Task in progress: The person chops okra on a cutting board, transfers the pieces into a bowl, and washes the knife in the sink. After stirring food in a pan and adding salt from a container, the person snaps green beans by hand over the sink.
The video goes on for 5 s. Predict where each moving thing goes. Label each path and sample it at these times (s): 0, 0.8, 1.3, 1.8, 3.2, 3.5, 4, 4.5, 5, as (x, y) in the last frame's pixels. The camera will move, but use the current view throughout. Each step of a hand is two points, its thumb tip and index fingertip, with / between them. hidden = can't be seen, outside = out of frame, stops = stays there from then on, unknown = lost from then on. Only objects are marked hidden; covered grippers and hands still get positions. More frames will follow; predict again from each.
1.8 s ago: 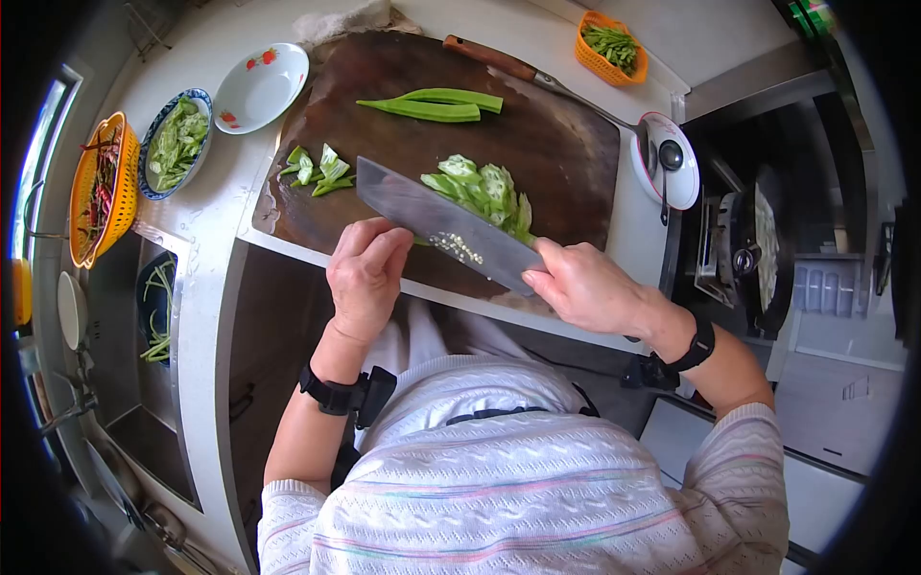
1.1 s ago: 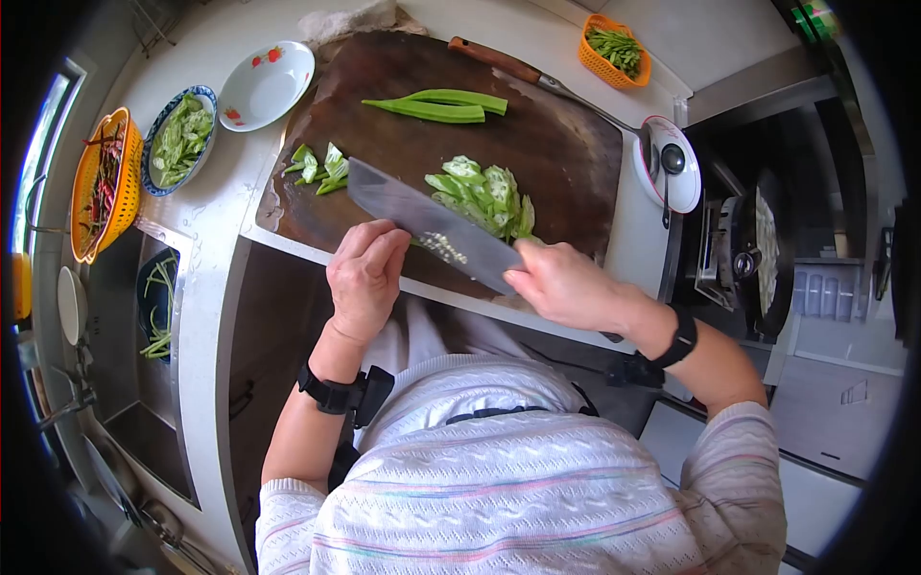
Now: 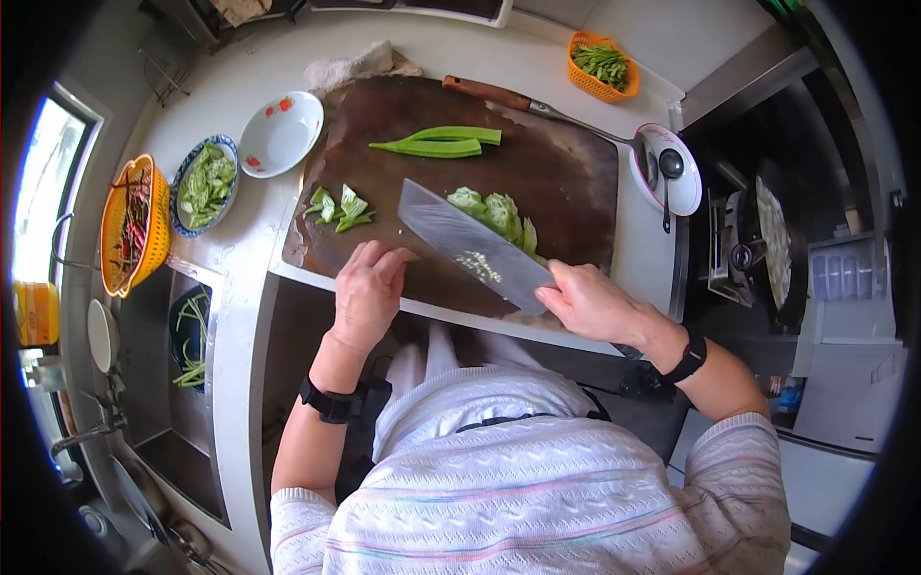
steel cleaver: (475, 247) (504, 259) (502, 257) (496, 267) (491, 259) (489, 253) (482, 258) (485, 258) (488, 250)
green okra pod: (429, 148) (437, 160) (426, 258) (427, 264) (417, 265) (431, 262) (431, 262) (431, 263) (443, 260)
left hand: (397, 266)/(407, 256) (421, 171)/(418, 153) (408, 271)/(417, 251) (417, 268)/(418, 262) (375, 235)/(379, 221) (416, 271)/(421, 258) (416, 269)/(420, 260) (413, 269)/(417, 260) (429, 266)/(431, 258)
right hand: (539, 293)/(556, 292) (566, 312)/(580, 307) (565, 307)/(582, 305) (567, 322)/(583, 319) (553, 314)/(570, 313) (557, 311)/(575, 310) (547, 312)/(563, 311) (555, 313)/(573, 314) (556, 305)/(577, 305)

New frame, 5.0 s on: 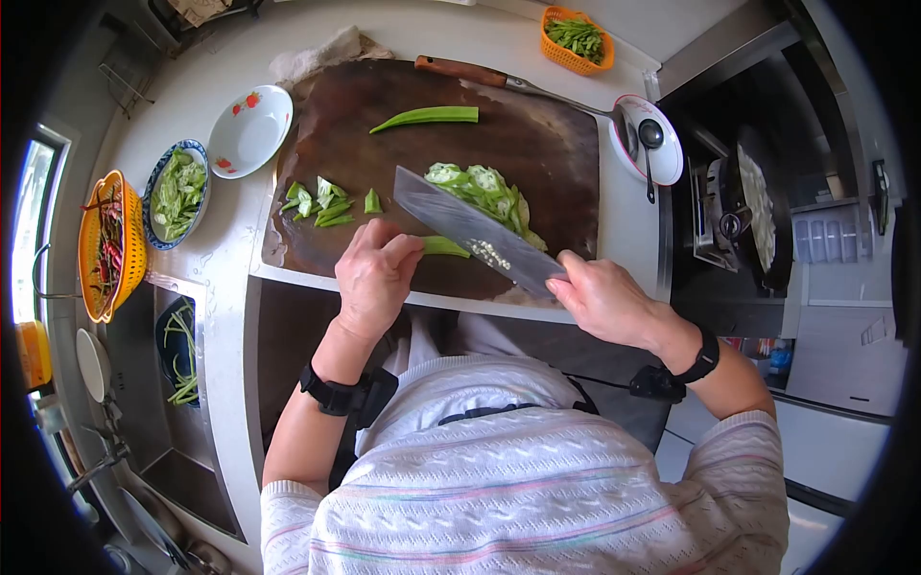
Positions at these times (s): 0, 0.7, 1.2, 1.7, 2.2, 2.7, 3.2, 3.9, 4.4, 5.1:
steel cleaver: (475, 231) (468, 234) (464, 234) (476, 226) (469, 228) (458, 230) (459, 235) (453, 234) (452, 235) (443, 237)
right hand: (550, 283)/(571, 281) (547, 283)/(565, 281) (542, 282)/(563, 278) (551, 276)/(568, 275) (542, 277)/(559, 273) (529, 276)/(544, 268) (538, 280)/(556, 276) (533, 283)/(552, 281) (531, 282)/(550, 280) (516, 281)/(536, 274)

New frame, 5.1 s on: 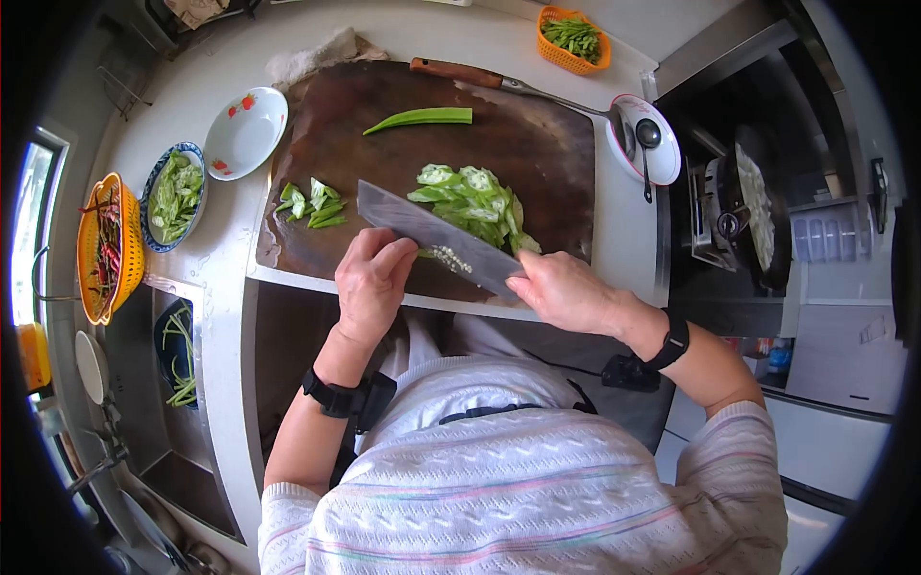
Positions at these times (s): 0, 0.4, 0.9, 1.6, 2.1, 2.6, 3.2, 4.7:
steel cleaver: (437, 239) (439, 237) (440, 240) (421, 239) (429, 239) (426, 241) (468, 247) (489, 244)
green okra pod: (423, 252) (419, 253) (414, 253) (404, 253) (400, 254) hidden hidden hidden
green okra pod: (419, 115) (419, 115) (419, 115) (419, 115) (419, 115) (419, 115) (419, 115) (415, 250)
left hand: (407, 251)/(410, 245) (403, 253)/(406, 246) (399, 254)/(404, 248) (393, 259)/(397, 253) (389, 261)/(393, 253) (387, 255)/(391, 251) (352, 206)/(360, 196) (398, 257)/(402, 241)
right hand: (511, 283)/(531, 275) (517, 285)/(537, 277) (519, 284)/(538, 276) (497, 284)/(518, 278) (509, 281)/(529, 275) (495, 281)/(519, 276) (538, 299)/(555, 296) (564, 297)/(580, 294)

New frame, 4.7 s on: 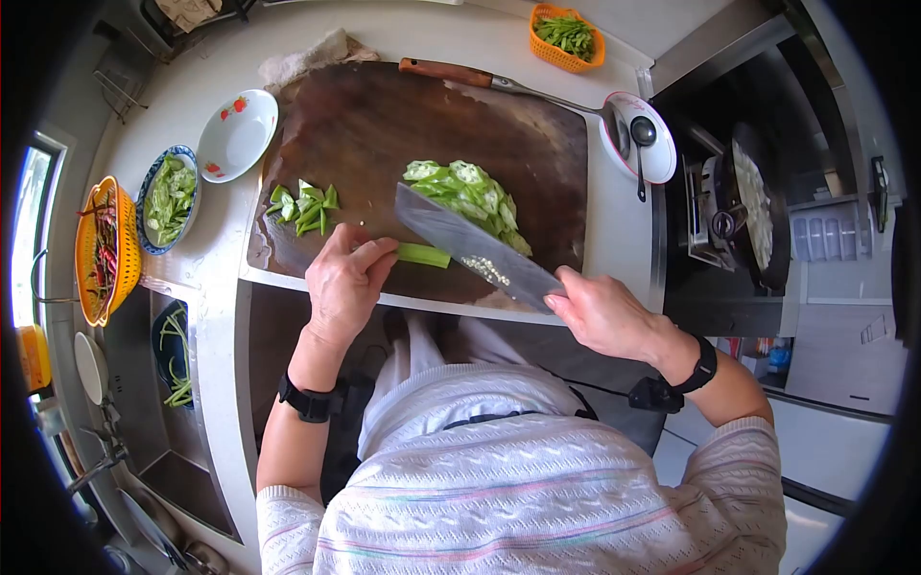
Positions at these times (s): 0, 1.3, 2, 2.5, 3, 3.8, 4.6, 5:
steel cleaver: (476, 246) (469, 241) (455, 246) (456, 241) (452, 238) (442, 239) (426, 238) (437, 238)
green okra pod: (403, 252) (381, 253) (386, 253) (399, 254) (400, 254) (396, 255) (395, 256) (407, 254)
left hand: (385, 258)/(390, 243) (336, 226)/(338, 214) (371, 255)/(371, 244) (380, 256)/(381, 244) (382, 256)/(383, 245) (383, 256)/(383, 247) (380, 256)/(380, 248) (389, 255)/(390, 246)
right hand: (552, 299)/(569, 296) (540, 295)/(561, 293) (530, 299)/(550, 296) (536, 294)/(556, 292) (525, 290)/(544, 288) (519, 291)/(541, 287) (498, 283)/(518, 281) (514, 285)/(535, 281)

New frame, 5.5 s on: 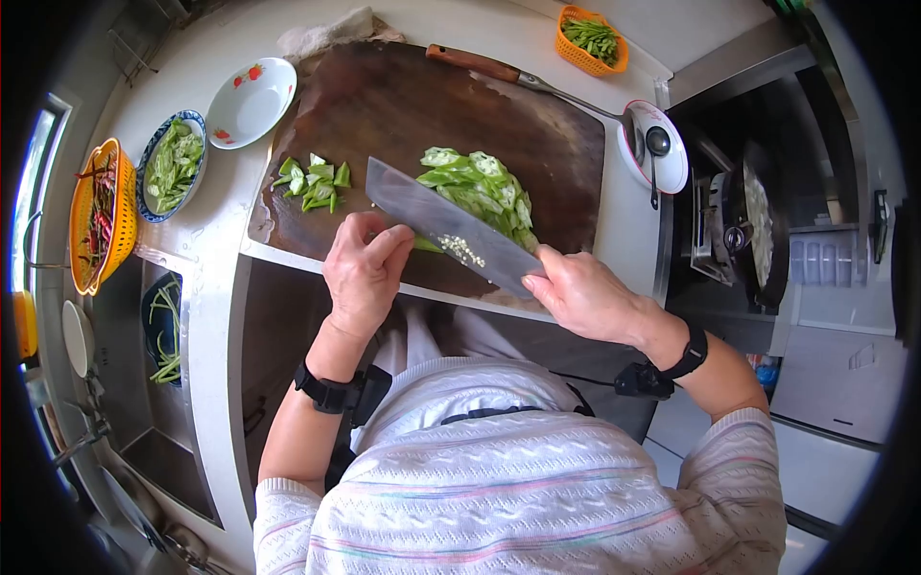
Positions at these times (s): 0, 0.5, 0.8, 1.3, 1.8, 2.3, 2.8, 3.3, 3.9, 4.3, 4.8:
steel cleaver: (452, 226) (448, 224) (432, 226) (431, 229) (430, 228) (433, 230) (432, 230) (427, 230) (423, 231) (433, 232) (432, 230)
green okra pod: (422, 243) (419, 243) (417, 247) (414, 246) (408, 247) (403, 247) (400, 246) (406, 247) (407, 247) (402, 245) (398, 246)
left hand: (407, 243)/(407, 235) (403, 244)/(405, 235) (402, 245)/(404, 237) (396, 248)/(400, 239) (391, 246)/(396, 240) (386, 249)/(389, 241) (382, 249)/(387, 241) (391, 248)/(394, 242) (392, 248)/(397, 242) (387, 249)/(392, 241) (382, 252)/(387, 244)
right hand: (529, 280)/(547, 279) (525, 280)/(545, 277) (503, 278)/(523, 274) (502, 281)/(523, 277) (507, 280)/(528, 277) (514, 280)/(534, 280) (507, 279)/(530, 275) (503, 277)/(523, 270) (499, 278)/(521, 271) (511, 282)/(533, 278) (510, 280)/(534, 273)

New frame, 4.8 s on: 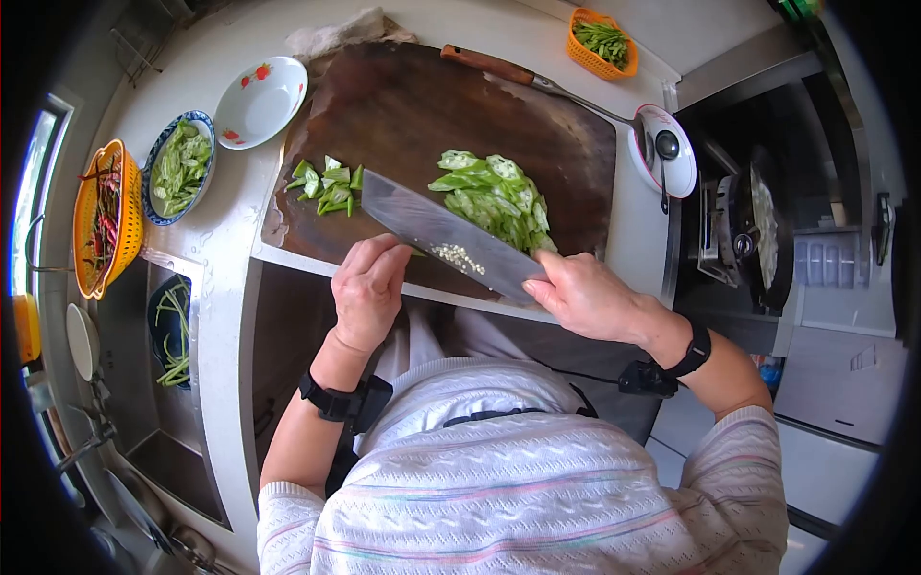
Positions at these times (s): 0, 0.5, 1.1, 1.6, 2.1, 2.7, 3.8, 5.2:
steel cleaver: (450, 236) (448, 239) (496, 212) (510, 236) (579, 258) (555, 233) (297, 127) (544, 168)
pile of sliced okra: (497, 198) (497, 198) (497, 198) (497, 198) (497, 198) (513, 201) (286, 68) (183, 163)
left hand: (400, 257)/(406, 250) (398, 258)/(404, 250) (362, 225)/(375, 212) (536, 306)/(568, 251) (505, 278)/(519, 198) (546, 255)/(535, 168) (289, 104)/(267, 63) (144, 118)/(147, 110)
right hand: (529, 286)/(551, 279) (528, 288)/(547, 283) (573, 276)/(588, 274) (593, 278)/(604, 266) (650, 298)/(665, 294) (565, 300)/(567, 301) (318, 182)/(329, 178) (574, 236)/(575, 233)

